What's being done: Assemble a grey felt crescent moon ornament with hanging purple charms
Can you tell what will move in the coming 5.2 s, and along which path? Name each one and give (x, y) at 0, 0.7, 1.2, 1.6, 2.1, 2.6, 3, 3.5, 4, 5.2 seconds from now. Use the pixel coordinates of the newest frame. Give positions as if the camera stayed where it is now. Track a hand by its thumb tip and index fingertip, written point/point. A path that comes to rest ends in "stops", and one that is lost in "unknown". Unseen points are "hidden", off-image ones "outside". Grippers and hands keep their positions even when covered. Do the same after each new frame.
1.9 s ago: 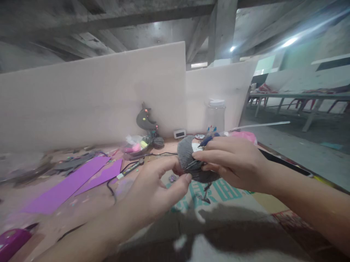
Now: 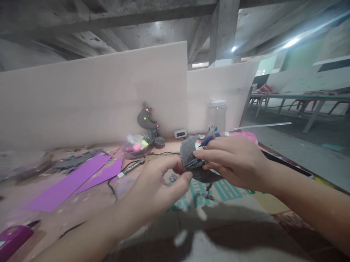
grey crescent moon ornament: (190, 159) (190, 157) (190, 158) (190, 157) (189, 157) (185, 150) (190, 153) (197, 157) (193, 164) (222, 156)
pink thread snips: (196, 164) (199, 161) (197, 164) (196, 164) (198, 163) (222, 143) (222, 148) (221, 144) (216, 151) (253, 143)
left hand: (187, 173)/(183, 182) (186, 170)/(182, 180) (186, 172)/(181, 181) (188, 172)/(182, 181) (186, 171)/(183, 180) (181, 160)/(180, 169) (181, 169)/(184, 171) (193, 177)/(191, 173) (203, 184)/(198, 154) (207, 211)/(207, 192)
right hand: (206, 161)/(198, 158) (205, 159)/(197, 157) (206, 161)/(196, 158) (205, 161)/(197, 158) (205, 161)/(197, 158) (208, 144)/(209, 141) (200, 153)/(197, 151) (197, 156)/(199, 157) (191, 169)/(187, 166) (228, 144)/(232, 150)

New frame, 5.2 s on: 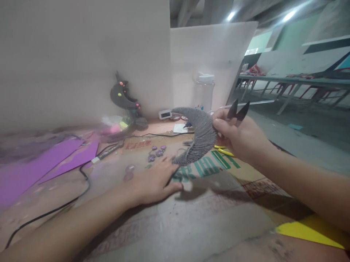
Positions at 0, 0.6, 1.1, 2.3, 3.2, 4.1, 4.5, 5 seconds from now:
grey crescent moon ornament: (204, 135) (202, 152) (187, 173) (182, 158) stops
pink thread snips: hidden hidden (202, 152) (190, 141) (189, 146) (188, 146) (189, 146) (193, 146)
small purple and grey charm: hidden hidden hidden hidden (153, 158) (153, 158) (164, 146) hidden
left hand: (185, 188)/(187, 170) (172, 156)/(167, 170) (168, 159)/(169, 159) (162, 149)/(161, 149) (155, 149)/(156, 148) (153, 145)/(157, 145) (161, 144)/(164, 145) (175, 166)/(182, 168)
right hand: (209, 120)/(213, 128) (202, 133)/(209, 140) (186, 158)/(196, 163) (190, 143)/(187, 137) (191, 144)/(189, 142) (191, 145)/(188, 142) (191, 144)/(188, 142) (198, 152)/(191, 146)

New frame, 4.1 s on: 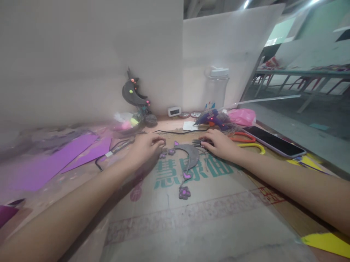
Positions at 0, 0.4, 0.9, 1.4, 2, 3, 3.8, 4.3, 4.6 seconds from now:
pink thread snips: (200, 143) (202, 143) (207, 144) (206, 143) (210, 184) stops
blue hot glue gun: (209, 119) (209, 119) (209, 119) (209, 119) (209, 119) (209, 119) (209, 118) (216, 120) (222, 140)
small purple and grey charm: (163, 154) (175, 143) hidden hidden hidden (186, 159) (185, 155) stops
left hand: (164, 142)/(167, 142) (173, 140)/(176, 141) (187, 163)/(194, 166) (187, 170)/(190, 175) (180, 155)/(185, 157) (184, 156)/(187, 157) (185, 155)/(184, 158) stops
right hand: (202, 143)/(199, 140) (202, 142)/(199, 140) (210, 150)/(202, 144) (209, 145)/(208, 146) (210, 154)/(202, 158) (200, 169)/(195, 166) (209, 124)/(212, 122) (212, 133)/(210, 135) (217, 146)/(218, 153)

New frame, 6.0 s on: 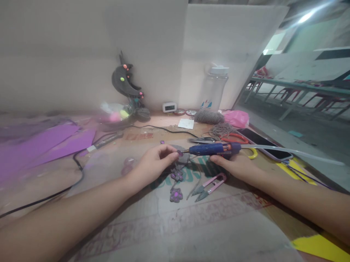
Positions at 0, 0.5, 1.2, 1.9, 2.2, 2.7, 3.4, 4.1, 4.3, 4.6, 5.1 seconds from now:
blue hot glue gun: (214, 149) (214, 149) (214, 150) (214, 150) (213, 150) (219, 122) (200, 118) stops
small purple and grey charm: (180, 154) (180, 154) (180, 154) (180, 154) (179, 153) (178, 152) (177, 156) (187, 167) (187, 167) (185, 164) (186, 162)
short grey yarn strand: (197, 183) (197, 183) (197, 183) (197, 183) (197, 183) (197, 183) (197, 183) (197, 183) (197, 183) (197, 183) (189, 186)
left hand: (179, 154)/(177, 158) (179, 154)/(177, 158) (179, 154)/(177, 157) (179, 154)/(177, 157) (178, 153)/(176, 157) (179, 152)/(175, 157) (174, 156)/(177, 156) (178, 165)/(186, 169) (178, 165)/(186, 169) (179, 164)/(184, 165) (182, 163)/(182, 163)
right hand: (207, 156)/(209, 157) (207, 155)/(209, 156) (207, 156)/(209, 156) (208, 156)/(209, 157) (207, 156)/(208, 157) (217, 127)/(212, 136) (204, 123)/(206, 121) (202, 160)/(201, 162) (211, 194)/(207, 178) (210, 193)/(211, 186) (190, 190)/(190, 192)

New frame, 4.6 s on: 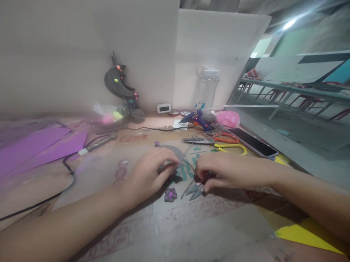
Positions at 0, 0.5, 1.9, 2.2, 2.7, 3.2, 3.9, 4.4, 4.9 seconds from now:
small purple and grey charm: (179, 164) (180, 162) (184, 171) (184, 171) (182, 169) (184, 167) (181, 161) stops
short grey yarn strand: (192, 178) (183, 185) (188, 162) (187, 164) (185, 161) (187, 161) (187, 160) (187, 159) (189, 162)
left hand: (173, 165)/(178, 165) (176, 163)/(176, 164) (178, 178)/(182, 179) (179, 177)/(181, 177) (178, 177)/(180, 176) (180, 167)/(179, 166) (177, 163)/(175, 168) stops
right hand: (203, 190)/(204, 184) (184, 189)/(184, 191) (187, 161)/(192, 165) (187, 166)/(191, 169) (186, 171)/(188, 162) (186, 171)/(187, 158) (186, 166)/(184, 157) (191, 155)/(190, 149) (199, 138)/(197, 139)

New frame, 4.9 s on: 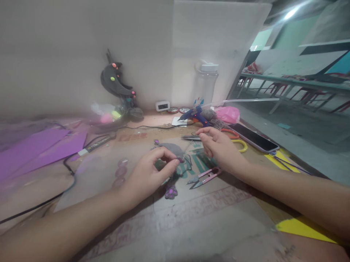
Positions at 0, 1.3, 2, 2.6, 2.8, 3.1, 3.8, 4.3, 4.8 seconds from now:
left hand: (176, 160)/(175, 165) (180, 162)/(177, 167) (181, 162)/(177, 167) (180, 163)/(180, 165) (181, 165)/(181, 163) (183, 166)/(181, 165) (180, 165)/(180, 168) stops
right hand: (198, 135)/(197, 136) (192, 159)/(189, 164) (194, 162)/(191, 162) (186, 164)/(187, 164) (186, 164)/(186, 165) (185, 164)/(185, 166) (195, 162)/(188, 167) (194, 162)/(184, 167) (195, 162)/(184, 167)

